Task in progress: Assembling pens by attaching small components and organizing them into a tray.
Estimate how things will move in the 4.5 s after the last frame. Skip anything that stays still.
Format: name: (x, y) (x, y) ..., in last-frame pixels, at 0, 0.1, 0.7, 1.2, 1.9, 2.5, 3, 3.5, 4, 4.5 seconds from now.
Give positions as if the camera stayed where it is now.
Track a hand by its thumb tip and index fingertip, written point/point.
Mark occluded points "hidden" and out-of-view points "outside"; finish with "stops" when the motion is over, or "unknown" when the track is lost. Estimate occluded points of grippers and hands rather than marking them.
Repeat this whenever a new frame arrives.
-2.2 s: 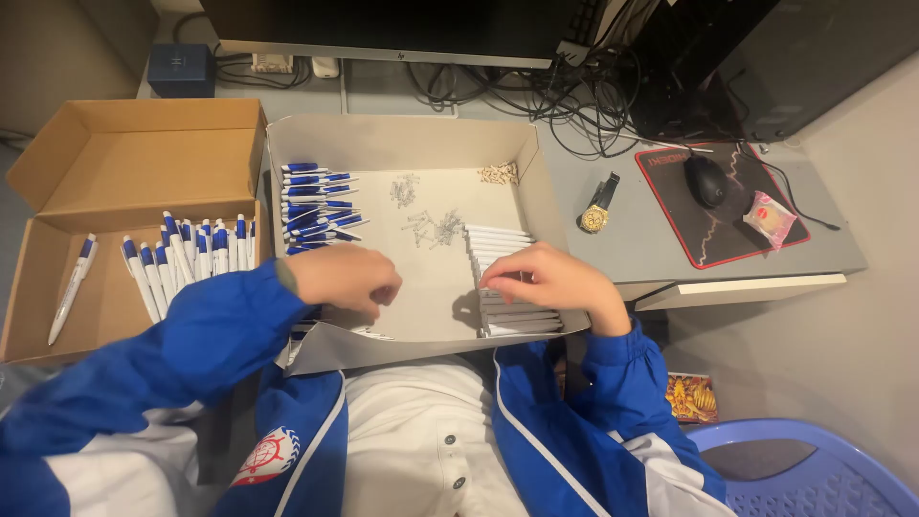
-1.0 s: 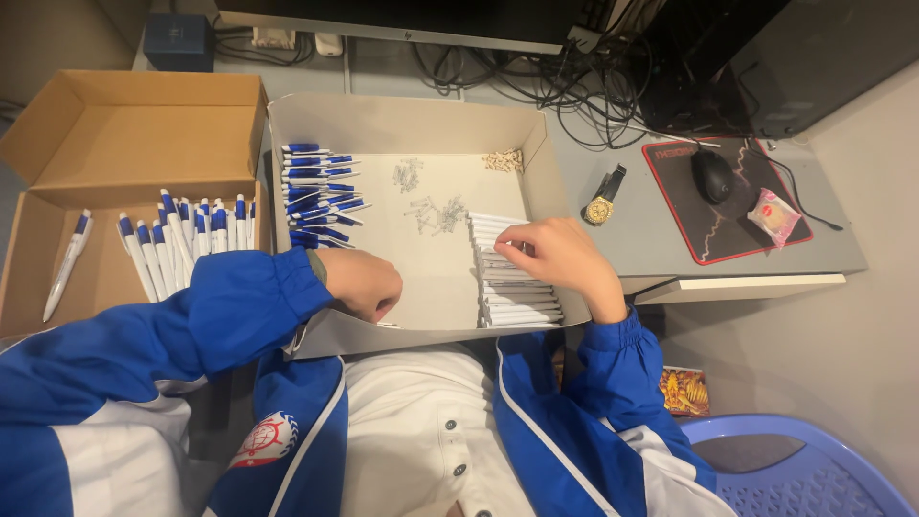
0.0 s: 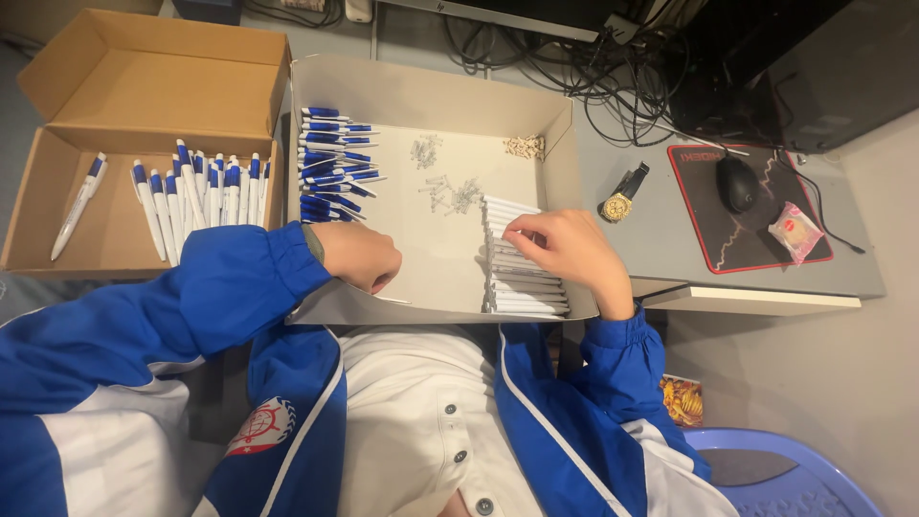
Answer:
thin white ink refill: hidden hidden (393, 254) (461, 218) (496, 223) (493, 221) (493, 218) (492, 219) (493, 216) (494, 209)
left hand: (362, 286)/(366, 287) (361, 287)/(364, 288) (384, 272)/(390, 270) (471, 207)/(461, 201) (449, 190)/(451, 171) (437, 215)/(431, 191) (434, 201)/(427, 197) (423, 187)/(424, 186) (423, 160)/(430, 158) (466, 176)/(463, 183)

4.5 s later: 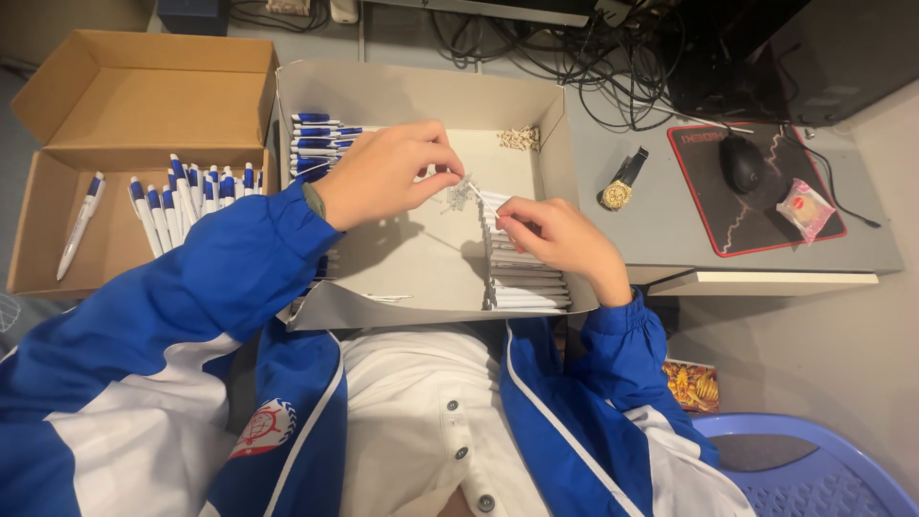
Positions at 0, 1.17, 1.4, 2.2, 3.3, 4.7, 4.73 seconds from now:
thin white ink refill: (487, 205) (472, 227) (464, 227) (437, 230) (389, 228) (411, 196) (411, 196)
small metal spring: (465, 180) hidden hidden (461, 226) (416, 230) (442, 194) (442, 194)
white pen barrel: (507, 197) (507, 197) (507, 197) (507, 197) (507, 196) (473, 197) (472, 197)
left hand: (455, 174)/(453, 181) (471, 221)/(472, 221) (465, 231)/(462, 233) (447, 234)/(447, 231) (398, 230)/(398, 234) (416, 198)/(428, 191) (418, 199)/(428, 192)
right hand: (508, 222)/(502, 230) (591, 275)/(577, 275) outside/(683, 498) (596, 377)/(628, 380) (506, 196)/(498, 196) (477, 197)/(456, 190) (476, 199)/(456, 191)

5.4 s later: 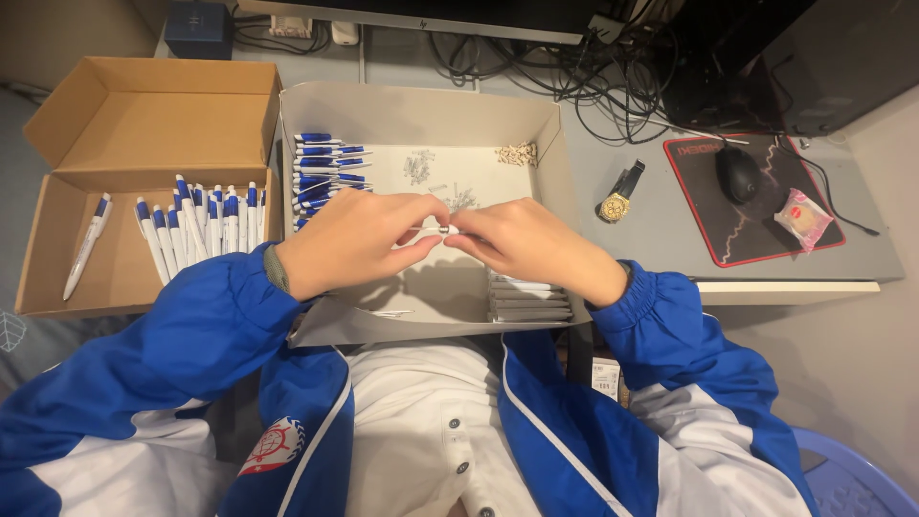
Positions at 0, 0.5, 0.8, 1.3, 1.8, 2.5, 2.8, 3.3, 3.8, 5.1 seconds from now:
white pen barrel: (457, 231) (450, 250) (449, 253) (434, 259) (436, 262) (433, 264) (431, 262) (431, 263) (433, 261) (441, 260)
left hand: (429, 236)/(439, 223) (440, 252)/(435, 247) (429, 248)/(429, 241) (420, 251)/(420, 245) (428, 249)/(432, 251) (433, 236)/(420, 253) (430, 237)/(418, 255) (435, 238)/(423, 255) (432, 237)/(423, 253) (437, 252)/(437, 255)
right hand: (452, 238)/(458, 239) (445, 262)/(452, 253) (460, 262)/(460, 245) (472, 248)/(461, 239) (477, 246)/(474, 245) (519, 145)/(512, 154) (510, 147)/(506, 154) (518, 150)/(518, 159) (515, 146)/(516, 148) (463, 242)/(451, 241)

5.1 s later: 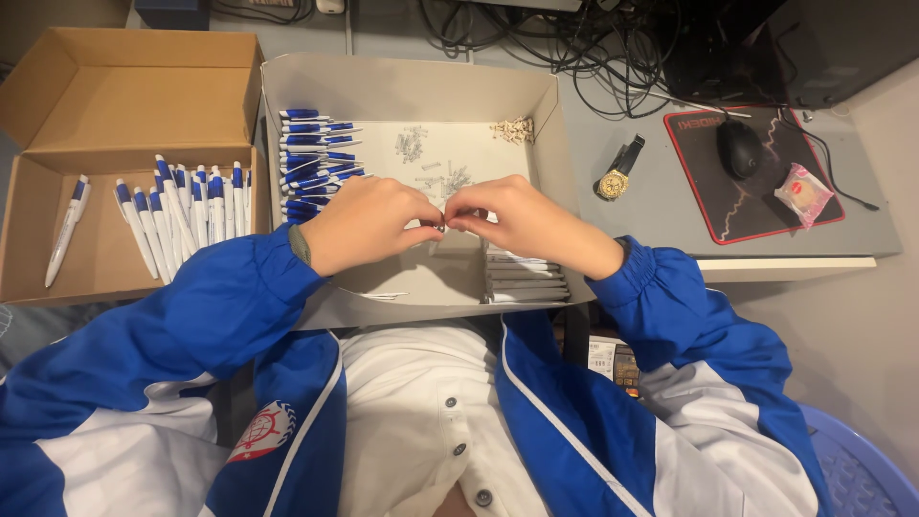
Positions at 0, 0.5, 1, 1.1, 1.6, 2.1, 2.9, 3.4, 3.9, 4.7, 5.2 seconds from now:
white pen barrel: (435, 240) (434, 241) (434, 242) (432, 243) (434, 242) (433, 242) (436, 244) (435, 246) (448, 217) (459, 200) (455, 205)
small cream click piece: (442, 227) (437, 227) hidden hidden hidden hidden hidden hidden (445, 211) (449, 197) hidden
blue pen top with clip: hidden hidden hidden hidden hidden hidden (351, 151) (357, 143) (388, 145) (419, 191) (423, 201)
left hand: (431, 231)/(430, 234) (428, 233)/(429, 235) (371, 169)/(372, 168) (351, 153)/(352, 148) (328, 149)/(329, 143) (332, 158)/(333, 151) (346, 157)/(345, 142) (355, 151)/(355, 137) (383, 153)/(388, 141) (418, 203)/(428, 185) (425, 208)/(440, 195)
right hand: (457, 220)/(445, 220) (444, 229)/(440, 235) (441, 235)/(438, 235) (440, 236)/(439, 238) (441, 231)/(442, 233) (440, 234)/(442, 234) (440, 244)/(441, 238) (439, 249)/(433, 245) (445, 227)/(449, 229) (461, 206)/(452, 202) (445, 207)/(447, 210)

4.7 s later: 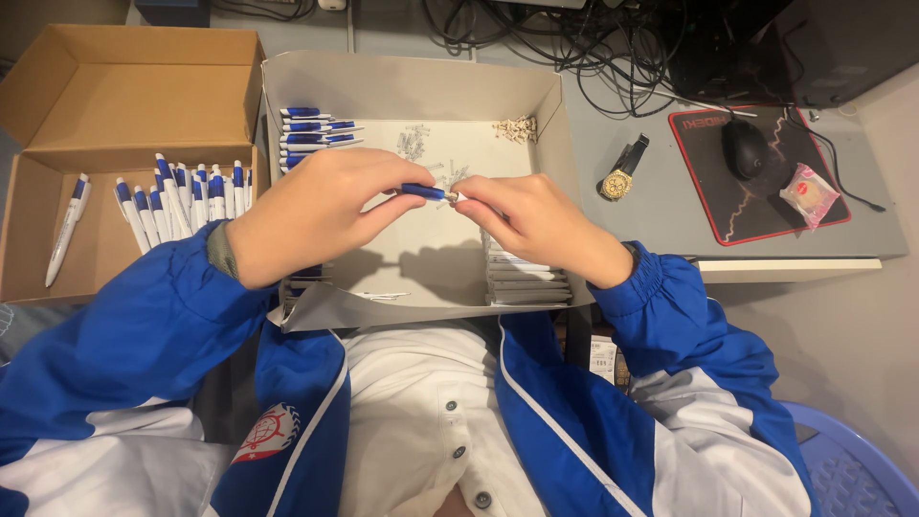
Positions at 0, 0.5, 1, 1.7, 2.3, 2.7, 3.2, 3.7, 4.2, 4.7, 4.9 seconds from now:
white pen barrel: (462, 200) (459, 205) (470, 218) (467, 221) (460, 216) (455, 213) (456, 232) stops
blue pen top with clip: (422, 191) (427, 201) (428, 208) (430, 217) (404, 212) (387, 209) (394, 228) stops
left hand: (421, 203)/(431, 185) (428, 208)/(443, 195) (432, 212)/(446, 210) (434, 222)/(445, 220) (438, 222)/(458, 217) (397, 214)/(412, 203) (400, 235)/(416, 223) (405, 241)/(420, 227) stops
right hand: (464, 206)/(455, 201) (449, 207)/(451, 210) (455, 220)/(431, 204) (465, 223)/(423, 179) (459, 218)/(421, 178) (493, 240)/(467, 203) (500, 244)/(486, 234) (497, 239)/(491, 248) (494, 234)/(500, 257) (495, 232)/(514, 262) (496, 232)/(513, 262)

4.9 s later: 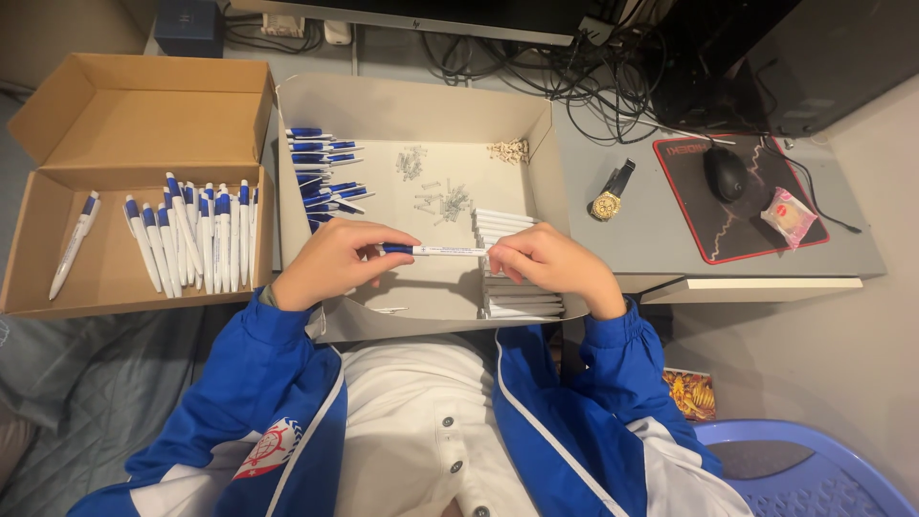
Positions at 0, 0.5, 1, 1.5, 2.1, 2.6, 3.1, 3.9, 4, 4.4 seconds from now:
right hand: (489, 249)/(506, 278) (494, 252)/(487, 247) (491, 249)/(485, 259) (488, 247)/(503, 272) (489, 253)/(498, 270) (485, 256)/(498, 272) (482, 256)/(505, 277) (484, 253)/(499, 280) (486, 249)/(496, 273) (486, 256)/(488, 267)

